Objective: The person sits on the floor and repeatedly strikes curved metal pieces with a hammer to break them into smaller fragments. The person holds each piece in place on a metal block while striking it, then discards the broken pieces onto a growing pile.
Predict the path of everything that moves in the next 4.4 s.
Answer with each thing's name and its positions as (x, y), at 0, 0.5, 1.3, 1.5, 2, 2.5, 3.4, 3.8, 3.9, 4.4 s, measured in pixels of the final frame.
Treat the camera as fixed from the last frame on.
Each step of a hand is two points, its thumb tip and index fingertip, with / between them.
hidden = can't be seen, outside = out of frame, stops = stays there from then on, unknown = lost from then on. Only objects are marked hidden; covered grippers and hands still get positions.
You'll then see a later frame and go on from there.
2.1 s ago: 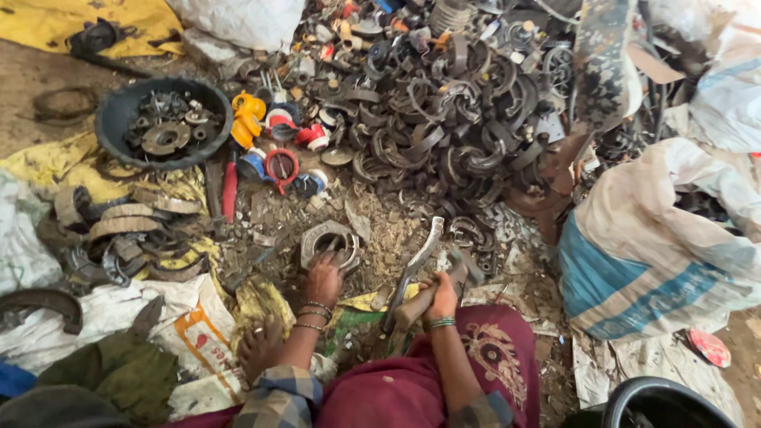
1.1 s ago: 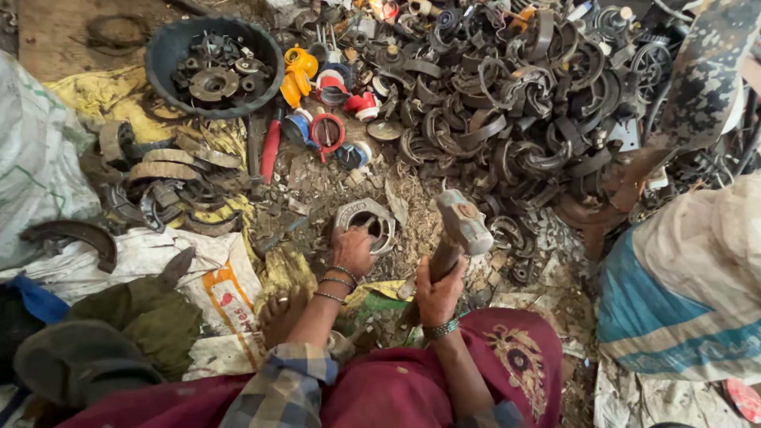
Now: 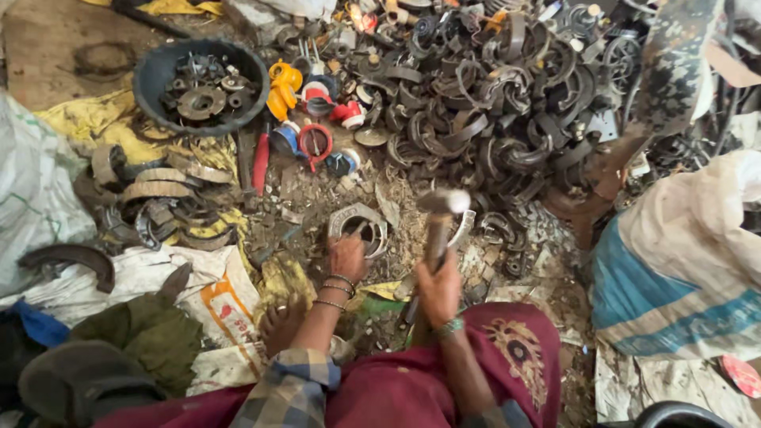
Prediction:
wooden-handled hammer: (438, 234) (401, 255) (412, 249) (452, 232) (409, 243) (522, 228) (483, 230) (455, 235) (495, 228) (425, 246)
right hand: (420, 263)/(435, 250) (398, 282)/(417, 264) (400, 276)/(415, 266) (431, 259)/(448, 248) (398, 273)/(414, 262) (470, 239)/(498, 231) (449, 244)/(474, 230) (435, 261)/(453, 253) (462, 249)/(485, 237) (411, 273)/(429, 262)

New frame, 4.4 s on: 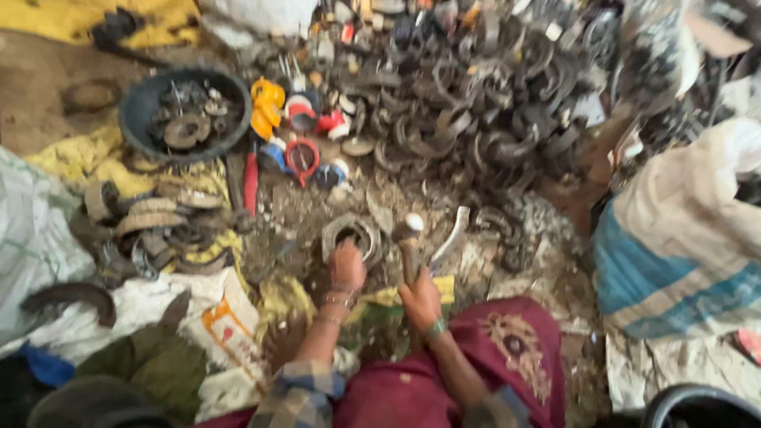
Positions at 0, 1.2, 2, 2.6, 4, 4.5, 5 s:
wooden-handled hammer: (410, 252) (517, 229) (526, 218) (502, 219) (424, 241) (404, 251) (518, 218)
left hand: (357, 262)/(356, 259) (369, 266)/(366, 255) (366, 261)/(369, 249) (357, 259)/(356, 254) (352, 257)/(353, 242) stops
right hand: (398, 281)/(415, 269) (457, 239)/(486, 231) (461, 230)/(489, 217) (458, 237)/(481, 231) (409, 272)/(425, 260) (394, 274)/(424, 249) (461, 230)/(488, 224)

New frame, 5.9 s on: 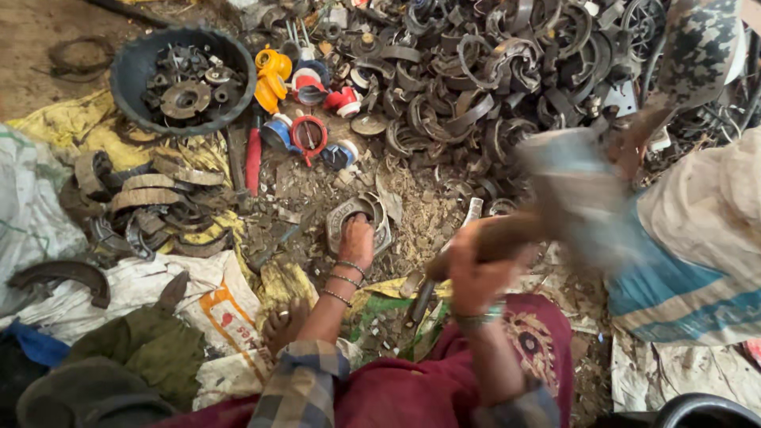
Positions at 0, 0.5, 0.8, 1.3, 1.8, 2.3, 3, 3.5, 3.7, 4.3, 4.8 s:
wooden-handled hammer: (534, 226) (466, 222) (487, 219) (504, 210) (410, 243) (424, 264) (425, 261) (423, 264) (421, 260) (418, 228) (528, 222)
left hand: (364, 234)/(364, 232) (366, 233)/(372, 226) (365, 231)/(368, 227) (365, 231)/(366, 229) (363, 220)/(363, 223) (370, 220)/(366, 211) (377, 233)/(364, 216) (372, 252)/(365, 237) (366, 238)/(367, 238) (362, 248)/(362, 248) (368, 251)/(368, 241)
right hand: (463, 235)/(483, 223) (439, 247)/(459, 240) (446, 234)/(476, 218) (461, 239)/(488, 227) (406, 278)/(421, 259) (415, 263)/(413, 267) (416, 259)/(412, 264) (416, 258)/(412, 265) (410, 264)/(408, 270) (402, 258)/(419, 247) (475, 238)/(508, 224)

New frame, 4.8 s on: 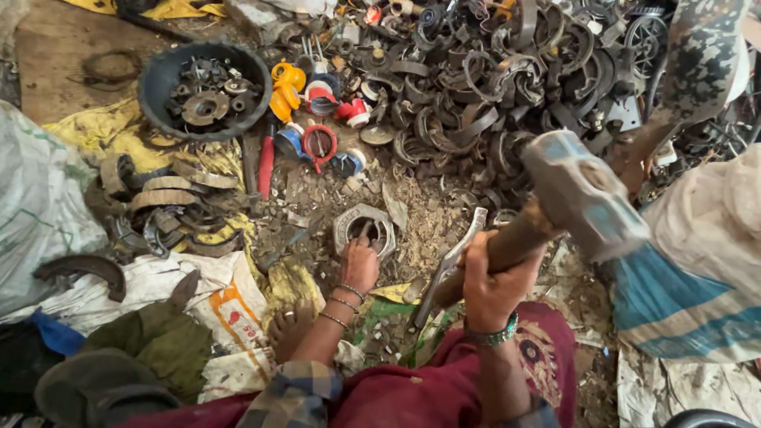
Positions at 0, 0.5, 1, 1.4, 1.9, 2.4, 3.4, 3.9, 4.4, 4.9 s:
wooden-handled hammer: (533, 226) (440, 238) (428, 236) (441, 242) (399, 253) (492, 224) (414, 248) (509, 222) (435, 238) (421, 239)
left hand: (375, 256)/(376, 245) (377, 256)/(375, 248) (365, 250)/(368, 246) (362, 257)/(366, 250) (360, 257)/(360, 257) (365, 254)/(370, 249) (374, 253)/(374, 253) (374, 242)/(374, 237) (377, 249)/(377, 241) (375, 249)/(377, 246)
right hand: (480, 241)/(513, 227) (424, 267)/(440, 262) (415, 263)/(431, 252) (425, 271)/(438, 260) (393, 282)/(409, 264) (449, 240)/(475, 227) (406, 279)/(422, 264) (465, 241)/(488, 230) (422, 271)/(441, 259) (412, 265)/(425, 256)

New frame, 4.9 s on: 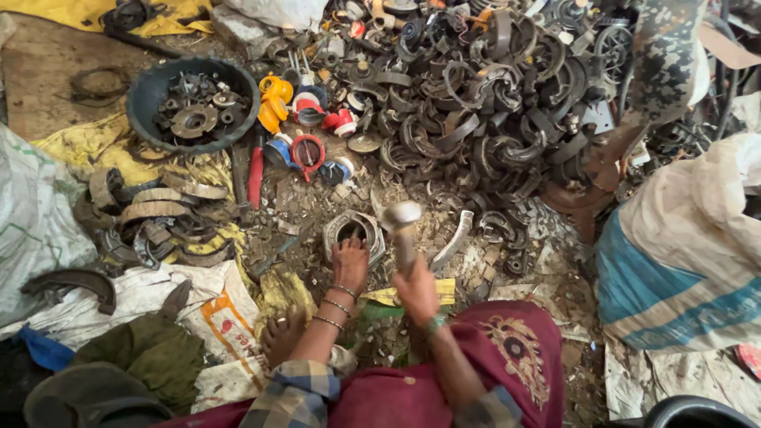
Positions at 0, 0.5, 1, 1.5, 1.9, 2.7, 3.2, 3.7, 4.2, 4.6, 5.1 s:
wooden-handled hammer: (404, 246) (462, 266) (465, 301) (475, 305) stops
curved machete blade: (444, 256) (444, 256) (444, 256) (437, 275) (433, 294) (424, 295) (437, 275) (439, 269) (449, 261) (439, 263) (444, 259)
curved metal brake shoe piece: (352, 235) (353, 236) (357, 230) (351, 216) (337, 237) (347, 210) (337, 261) (347, 248) (360, 241) (330, 251) (369, 268)
left hand: (360, 259)/(361, 256) (359, 252)/(361, 236) (384, 244)/(366, 245) (371, 238)/(358, 229) (356, 242)/(337, 246) (367, 227)/(367, 214) (348, 277)/(345, 261) (365, 271)/(355, 247) (362, 243)/(356, 234) (339, 254)/(336, 245) (383, 287)/(374, 265)
right hand: (396, 273)/(408, 263) (448, 260)/(448, 263) (467, 267)/(462, 272) (423, 283)/(430, 274) (394, 337)/(398, 328) (406, 358)/(410, 355) (395, 317)/(405, 313) (404, 312)/(417, 308) (408, 305)/(433, 296) (405, 302)/(429, 297) (417, 285)/(419, 283)

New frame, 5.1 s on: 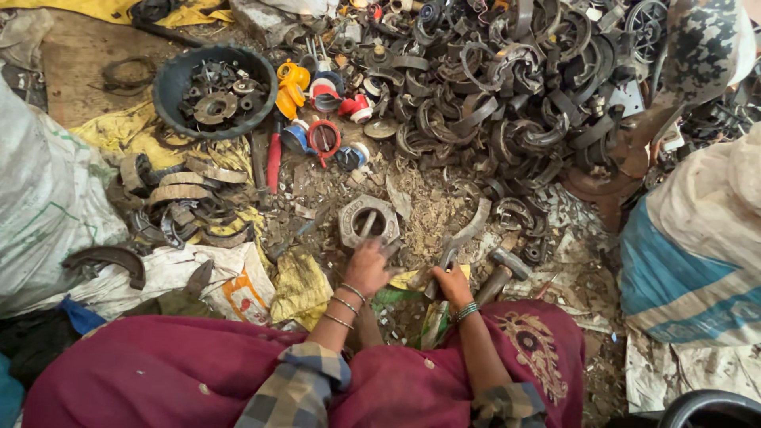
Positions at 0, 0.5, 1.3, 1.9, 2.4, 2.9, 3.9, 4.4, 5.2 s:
curved machete blade: (459, 240) (469, 242) (405, 224) (387, 230) (386, 234) (388, 235) (562, 232) (545, 210) (392, 243)
curved metal brake shoe piece: (386, 248) (372, 245) (353, 240) (364, 238) (362, 236) (368, 236) (374, 237) (377, 236) (370, 238)
left hand: (399, 267)/(391, 246) (359, 266)/(358, 263) (360, 235)/(362, 237) (368, 236)/(365, 237) (359, 232)/(354, 237) (369, 246)/(362, 231) (356, 239)/(353, 235) (361, 241)/(358, 243) (359, 237)/(356, 235)
right hand: (434, 267)/(436, 266) (438, 271)/(434, 273) (409, 279)/(420, 266) (405, 285)/(413, 269) (403, 286)/(415, 273) (407, 290)/(415, 283) (453, 261)/(454, 260) (445, 261)/(451, 261) (407, 284)/(418, 283)

